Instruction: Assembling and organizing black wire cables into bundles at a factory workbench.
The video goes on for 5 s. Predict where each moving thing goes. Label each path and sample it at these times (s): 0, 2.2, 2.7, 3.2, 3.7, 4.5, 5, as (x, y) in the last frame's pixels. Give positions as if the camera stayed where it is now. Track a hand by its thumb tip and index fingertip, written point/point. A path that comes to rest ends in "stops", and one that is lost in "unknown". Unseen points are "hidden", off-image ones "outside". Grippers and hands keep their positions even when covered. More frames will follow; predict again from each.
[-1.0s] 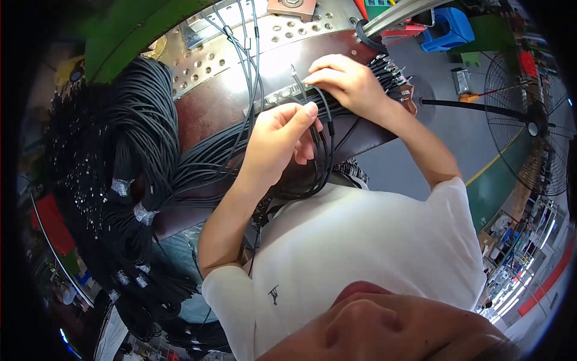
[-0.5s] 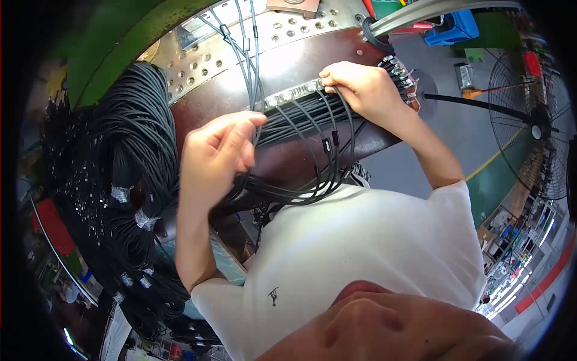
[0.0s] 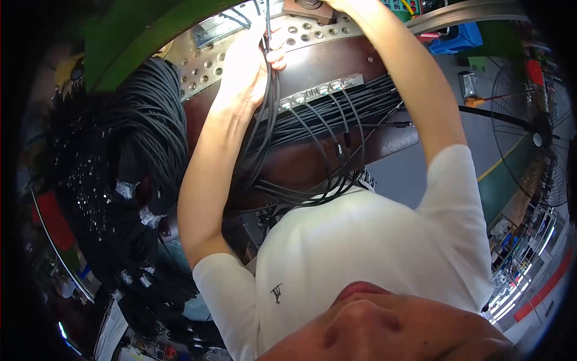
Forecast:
black plastic molding runner: hidden (282, 71) (282, 71) (282, 71) (282, 71) (282, 71) (331, 60)
single black cable: hidden (244, 214) (244, 214) (244, 214) (244, 214) (228, 228) hidden
left hand: (255, 19)/(276, 25) (216, 22)/(217, 13) (221, 24)/(209, 14) (243, 209)/(249, 189) (228, 206)/(227, 197) (244, 216)/(216, 217) (309, 120)/(312, 112)
right hand: (299, 10)/(294, 8) (269, 18)/(267, 15) (268, 8)/(268, 7) (416, 73)/(415, 55) (380, 147)/(378, 137) (385, 176)/(381, 164) (359, 66)/(363, 57)

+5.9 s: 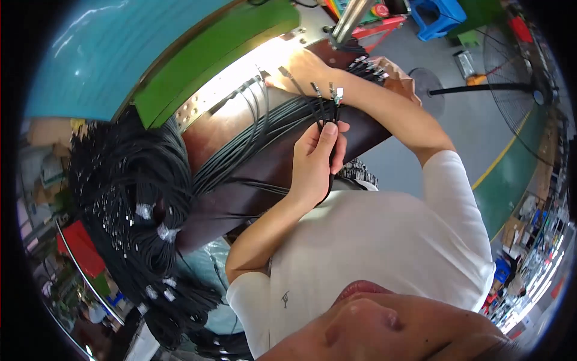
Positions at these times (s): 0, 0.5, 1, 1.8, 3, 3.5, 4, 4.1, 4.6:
slotted metal fixture bar: (254, 81) (291, 99) (289, 101) (279, 107) (291, 99) (299, 92) (272, 106) stops
small bunch of black cables: (258, 104) (258, 104) (258, 104) (258, 104) (258, 104) (258, 104) (257, 95) (255, 94) (245, 101)
small bunch of black cables: (328, 131) (303, 142) (277, 150) (300, 156) (316, 149) (323, 137) (317, 143) stops
left hand: (329, 122)/(344, 124) (298, 134)/(319, 137) (262, 140)/(286, 134) (270, 141)/(295, 142) (314, 160)/(337, 168) (311, 151)/(324, 150) (221, 63)/(231, 54) (231, 55)/(247, 49) (212, 74)/(241, 68)
right hand: (271, 81)/(271, 65) (319, 116)/(307, 107) (292, 115)/(277, 109) (295, 105)/(287, 101) (319, 98)/(309, 93) (321, 94)/(317, 84) (312, 71)/(298, 63) (291, 41)/(283, 33) (236, 38)/(243, 38)

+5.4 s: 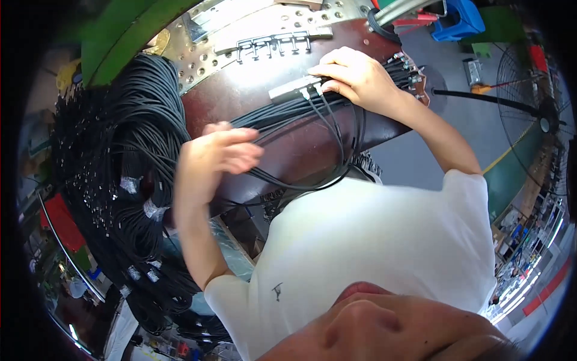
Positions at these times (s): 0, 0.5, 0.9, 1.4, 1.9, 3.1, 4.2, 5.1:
small bunch of black cables: (344, 135) (250, 57) (271, 57) stops
black plastic molding runner: (274, 43) (274, 43) (274, 43) (274, 43) (274, 43) (274, 43) (275, 51) (360, 61)
left hand: (215, 124)/(240, 131) (238, 9)/(249, 13) (203, 21)/(204, 16) (212, 22)/(213, 5) (210, 21)/(197, 14) (247, 198)/(243, 192) (292, 136)/(266, 94) (345, 111)/(330, 108)
right hand: (329, 81)/(317, 66) (246, 5)/(232, 3) outside outside outside (387, 135)/(385, 128) (293, 57)/(293, 29) (389, 70)/(397, 56)

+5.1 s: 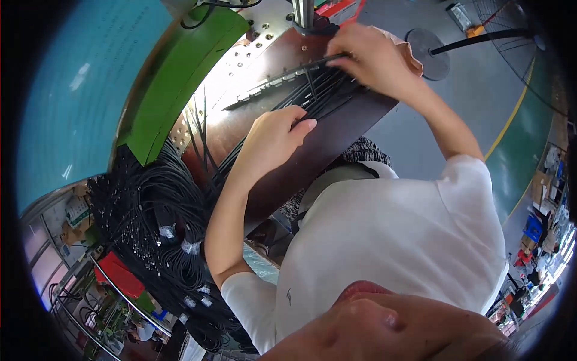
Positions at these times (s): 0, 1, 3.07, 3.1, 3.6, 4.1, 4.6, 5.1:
slotted metal fixture bar: (237, 84) (237, 84) (281, 105) (280, 105) (285, 99) (282, 100) (289, 97) (283, 102)
small bunch of black cables: (198, 131) (198, 131) (198, 131) (198, 131) (198, 131) (198, 131) (198, 131) (227, 115)
small bunch of black cables: (311, 104) (275, 144) (291, 162) (291, 160) (298, 157) (301, 151) (319, 140) (313, 147)
left hand: (312, 122)/(301, 123) (279, 146)/(286, 134) (261, 157)/(287, 153) (262, 156)/(289, 152) (268, 149)/(291, 147) (286, 126)/(308, 143) (305, 150)/(293, 128) (192, 80)/(197, 72)
right hand: (340, 63)/(340, 47) (255, 121)/(255, 129) (288, 107)/(281, 106) (288, 107)/(280, 105) (304, 91)/(293, 88) (298, 91)/(286, 90) (304, 87)/(306, 79) (252, 52)/(243, 47)

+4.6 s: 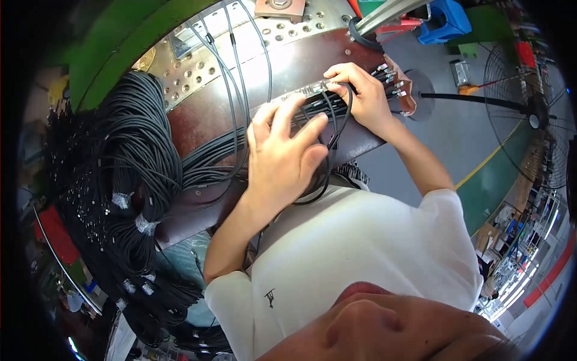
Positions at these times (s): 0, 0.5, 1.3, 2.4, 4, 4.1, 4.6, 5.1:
slotted metal fixture bar: hidden hidden (231, 56) (263, 69) stops
small bunch of black cables: (241, 90) (237, 85) (163, 123) hidden hidden hidden hidden hidden
small bunch of black cables: (332, 143) (323, 147) (323, 147) (237, 74) (255, 73) stops
left hand: (327, 148)/(319, 122) (218, 32)/(224, 28) (160, 137)/(165, 168) (208, 15)/(223, 24) (236, 215)/(232, 206) (238, 213)/(234, 204) unknown
right hand: (333, 87)/(338, 80) (301, 32)/(292, 23) (255, 44)/(256, 33) (210, 18)/(210, 18) (415, 111)/(415, 98) (424, 95)/(424, 82) (313, 6)/(310, 0) (332, 0)/outside

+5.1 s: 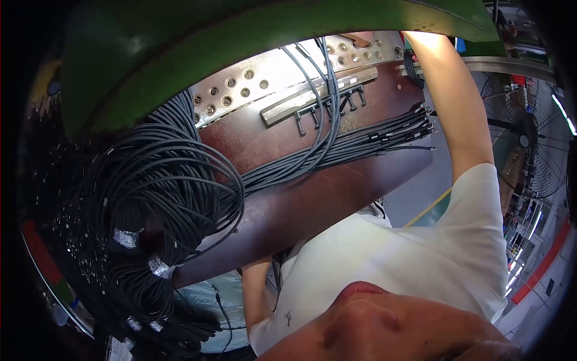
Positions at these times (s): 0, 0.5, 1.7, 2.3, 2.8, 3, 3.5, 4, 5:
slotted metal fixture bar: (319, 93) (319, 93) (319, 93) (319, 93) (319, 93) (319, 93) (296, 75) (373, 138) (362, 134)
small bunch of black cables: hidden hidden hidden hidden hidden hidden (399, 144) (386, 165) (350, 191)
black plastic molding runner: (331, 106) (331, 106) (331, 106) (331, 106) (446, 114) hidden hidden hidden hidden
right hand: (379, 24)/(373, 17) (317, 20)/(313, 12) (380, 161)/(381, 151) (350, 96)/(362, 60) (451, 122)/(458, 113) (391, 152)/(396, 137) (315, 81)/(311, 67) (404, 122)/(392, 115) (357, 151)/(349, 140)

